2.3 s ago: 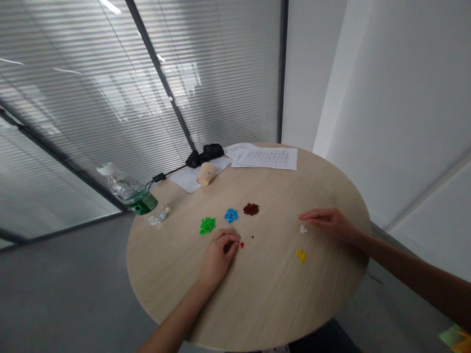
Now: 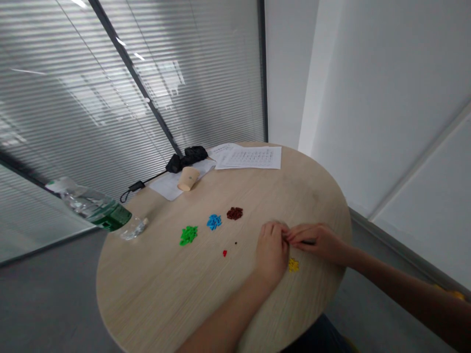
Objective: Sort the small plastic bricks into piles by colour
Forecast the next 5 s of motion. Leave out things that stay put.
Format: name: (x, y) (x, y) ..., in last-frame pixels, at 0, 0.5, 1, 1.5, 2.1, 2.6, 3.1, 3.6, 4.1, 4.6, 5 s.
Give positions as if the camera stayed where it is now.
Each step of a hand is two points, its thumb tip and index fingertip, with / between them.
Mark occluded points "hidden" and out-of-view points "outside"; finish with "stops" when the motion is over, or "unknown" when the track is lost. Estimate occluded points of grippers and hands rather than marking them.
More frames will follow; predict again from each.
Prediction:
pile of blue bricks: (214, 222) (214, 222) (214, 222) (214, 222) (214, 222) (214, 222) (214, 222) (214, 222) (214, 222) (220, 225) (230, 224)
pile of brown bricks: (235, 214) (235, 214) (235, 214) (235, 214) (235, 214) (235, 214) (234, 215) (235, 215) (234, 216) (243, 216) (267, 216)
small cluster of red bricks: (224, 253) (224, 253) (224, 253) (240, 255) (260, 258) (278, 265) stops
left hand: (281, 241)/(288, 237) (257, 240)/(262, 231) (226, 259)/(227, 244) (228, 254)/(233, 254) (262, 260)/(263, 261) (280, 270)/(281, 268) (214, 239)/(215, 225) (270, 279)/(272, 265) (257, 255)/(259, 252) (227, 224)/(223, 212) (239, 217)/(243, 211)
right hand: (293, 247)/(287, 250) (272, 262)/(266, 254) (264, 249)/(257, 247) (242, 240)/(240, 246) (282, 236)/(283, 238) (285, 240)/(285, 241) (235, 223)/(229, 215) (229, 226)/(223, 219) (226, 227)/(221, 224) (235, 227)/(231, 228) (259, 228)/(253, 228)

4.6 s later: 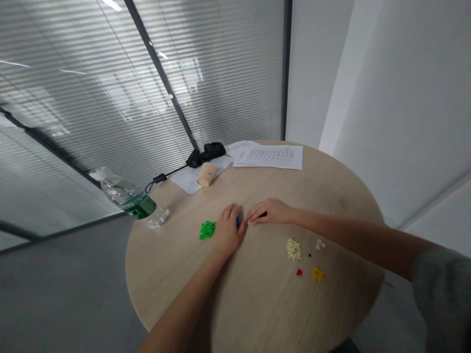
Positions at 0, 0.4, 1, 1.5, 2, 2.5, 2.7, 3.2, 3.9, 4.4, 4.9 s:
pile of blue bricks: (238, 222) (249, 221) (268, 221) (284, 220) (288, 221) (285, 222) (284, 220) (281, 226) stops
pile of brown bricks: (262, 215) (288, 217) (312, 221) (310, 224) stops
left hand: (245, 221)/(242, 208) (258, 215)/(261, 209) (287, 220)/(293, 219) (288, 222)/(292, 218) (290, 222)/(294, 219) (289, 224)/(293, 220) (287, 222)/(292, 218) (265, 218)/(268, 211) (218, 229)/(215, 216) (233, 212)/(238, 211) (277, 197)/(281, 196)
right hand: (253, 225)/(249, 225) (279, 229)/(273, 227) (302, 232)/(296, 231) (304, 233)/(294, 226) (301, 229)/(296, 228) (301, 227)/(296, 228) (300, 228)/(295, 228) (300, 219)/(294, 219) (274, 233)/(271, 234) (290, 207)/(286, 209) (302, 190)/(299, 193)

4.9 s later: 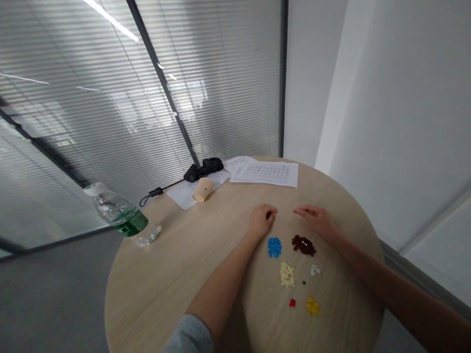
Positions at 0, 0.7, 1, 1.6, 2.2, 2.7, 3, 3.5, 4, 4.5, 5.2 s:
small cluster of red bricks: (292, 303) (292, 303) (292, 303) (292, 303) (292, 303) hidden hidden hidden hidden hidden (290, 282)
left hand: (273, 216)/(277, 215) (246, 214)/(250, 218) (221, 239)/(227, 242) (223, 250)/(227, 243) (223, 290)/(218, 263) (228, 291)/(223, 263) (228, 291)/(223, 263) (228, 291)/(222, 263) (230, 292)/(222, 263) (226, 291)/(224, 264) (287, 329)/(271, 243)
right hand: (297, 210)/(294, 213) (277, 229)/(271, 221) (270, 233)/(267, 232) (274, 209)/(266, 203) (235, 283)/(235, 257) (237, 282)/(236, 256) (236, 282)/(236, 257) (236, 283)/(236, 257) (235, 284)/(236, 257) (236, 283)/(235, 255) (288, 283)/(284, 235)

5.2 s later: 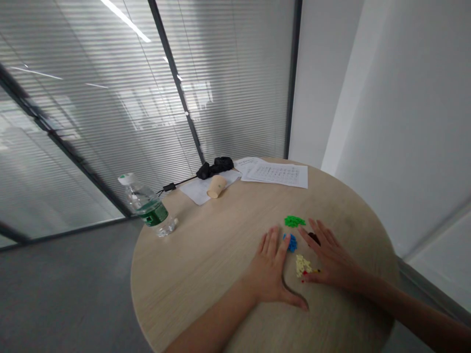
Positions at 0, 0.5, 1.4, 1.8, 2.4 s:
pile of green bricks: (294, 222) (278, 228) (262, 238) (248, 239) (241, 241)
pile of blue bricks: (291, 242) (286, 239) (270, 247) (254, 245) hidden
pile of brown bricks: (313, 238) (298, 242) (274, 239) (264, 238) (251, 239)
pile of cream bricks: (303, 266) (282, 249) (267, 255) (251, 255) (252, 254)
pile of yellow bricks: hidden hidden (278, 254) (263, 255) (256, 260)
small cluster of red bricks: (305, 274) (292, 266) (271, 254) hidden hidden
left hand: (306, 313)/(288, 235) (295, 262)/(268, 217) (271, 270)/(258, 218) (257, 260)/(244, 224) (240, 247)/(244, 230)
right hand: (303, 275)/(299, 230) (286, 254)/(272, 225) (269, 265)/(258, 229) (254, 240)/(247, 232) (246, 239)/(239, 237)

